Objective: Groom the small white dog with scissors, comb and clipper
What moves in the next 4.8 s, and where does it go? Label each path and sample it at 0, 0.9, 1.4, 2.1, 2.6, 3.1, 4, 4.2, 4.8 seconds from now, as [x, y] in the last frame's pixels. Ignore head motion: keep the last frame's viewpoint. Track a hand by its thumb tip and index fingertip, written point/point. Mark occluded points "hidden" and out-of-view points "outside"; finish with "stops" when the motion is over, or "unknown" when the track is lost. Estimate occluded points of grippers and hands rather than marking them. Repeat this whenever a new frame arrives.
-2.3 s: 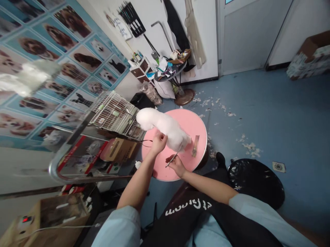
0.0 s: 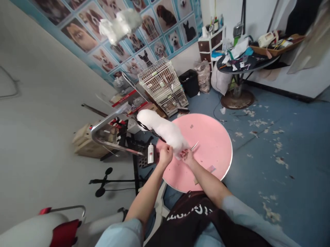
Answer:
small white dog: [164, 130] [165, 126] [167, 124] [165, 123] [167, 123] [167, 122] [166, 125] [165, 124] [163, 123]
curved grooming scissors: [191, 150] [191, 142] [183, 156] [179, 151] [179, 150] [181, 148] [183, 140] [183, 139] [184, 137]
left hand: [170, 147]/[170, 151] [168, 144]/[167, 148] [163, 143]/[164, 146] [162, 143]/[163, 146] [162, 143]/[163, 146] [163, 143]/[164, 145] [165, 144]/[166, 145] [166, 145]/[167, 146] [167, 146]/[169, 148]
right hand: [186, 146]/[186, 150] [185, 144]/[186, 148] [181, 167]/[180, 163] [178, 160]/[176, 157] [178, 159]/[177, 156] [182, 156]/[180, 153] [188, 148]/[184, 145] [189, 145]/[184, 144] [190, 141]/[185, 141]

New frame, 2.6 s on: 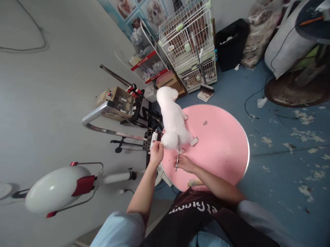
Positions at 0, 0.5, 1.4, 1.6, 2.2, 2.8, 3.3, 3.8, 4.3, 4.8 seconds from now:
small white dog: [173, 118] [174, 118] [172, 120] [171, 119] [168, 117] [168, 116] [168, 114] stops
curved grooming scissors: [178, 154] [181, 153] [186, 145] [186, 145] [188, 144] [186, 148] [183, 151] [178, 155] [175, 156] [186, 154]
left hand: [161, 143]/[162, 147] [162, 143]/[163, 145] [165, 143]/[166, 144] [165, 144]/[166, 146] [167, 146]/[168, 148] [163, 144]/[165, 145] stops
right hand: [173, 167]/[174, 159] [178, 165]/[178, 157] [188, 158]/[185, 151] [190, 157]/[186, 150] [192, 154]/[188, 149] [186, 161]/[186, 153] [181, 164]/[181, 157] [175, 162]/[178, 155] [172, 163]/[174, 158] [185, 164]/[184, 162]

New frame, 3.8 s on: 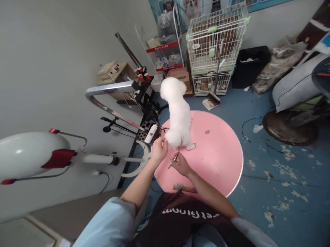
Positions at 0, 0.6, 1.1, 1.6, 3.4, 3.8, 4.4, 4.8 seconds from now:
small white dog: [179, 113] [180, 113] [181, 114] [178, 114] [183, 108] stops
curved grooming scissors: [175, 157] [172, 157] [181, 158] [183, 189] [215, 134] [198, 146] [182, 146] [185, 143]
metal grooming comb: [185, 189] [185, 189] [185, 189] hidden [213, 131] [215, 129] stops
left hand: [165, 140]/[166, 143] [165, 140]/[165, 143] [164, 139]/[165, 142] [167, 140]/[168, 142] [170, 138]/[175, 140] [170, 136]/[175, 139] [167, 135]/[169, 139] [168, 133]/[170, 136]
right hand: [170, 163]/[174, 157] [167, 163]/[170, 159] [177, 167]/[176, 165] [185, 190]/[184, 188] [216, 134]/[217, 136] [201, 152]/[197, 148] [184, 155]/[182, 150] [187, 152]/[184, 147]

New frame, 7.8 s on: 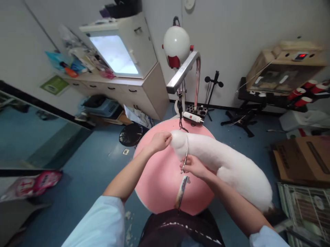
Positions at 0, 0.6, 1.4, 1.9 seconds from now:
small white dog: [222, 159] [218, 154] stops
curved grooming scissors: [186, 157] [185, 152] [179, 154] [177, 154]
right hand: [181, 168]/[182, 161] [184, 166]/[183, 160] [173, 166]/[176, 160] [171, 165]/[174, 159]

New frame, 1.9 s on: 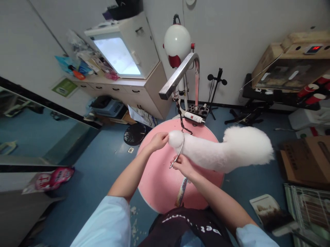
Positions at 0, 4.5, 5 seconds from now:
small white dog: [218, 154] [201, 170] [198, 171]
curved grooming scissors: [178, 155] [164, 208] [154, 205]
left hand: [168, 137]/[164, 141] [185, 179]/[191, 177] unknown
right hand: [171, 165]/[175, 160] [167, 192]/[166, 192] unknown

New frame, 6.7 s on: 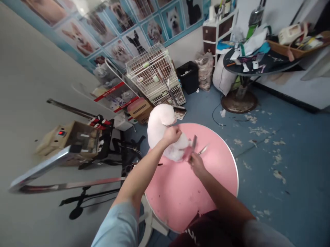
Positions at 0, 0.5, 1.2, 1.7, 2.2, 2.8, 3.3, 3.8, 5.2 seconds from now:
small white dog: [162, 134] [158, 136] [153, 145] [153, 157] [153, 158] [149, 158] [148, 159] hidden [156, 155]
curved grooming scissors: hidden [176, 164] [181, 165] [193, 180] [196, 183] [162, 192] [167, 195] [195, 190] [194, 240]
metal grooming comb: [193, 145] [193, 145] [193, 145] [193, 145] [193, 145] [193, 145] [193, 145] [206, 184] [200, 213]
left hand: [179, 132]/[179, 136] [172, 141]/[172, 144] [170, 161]/[169, 162] [177, 171]/[177, 172] [185, 171]/[184, 172] [184, 172]/[184, 172] [180, 170]/[178, 171] unknown

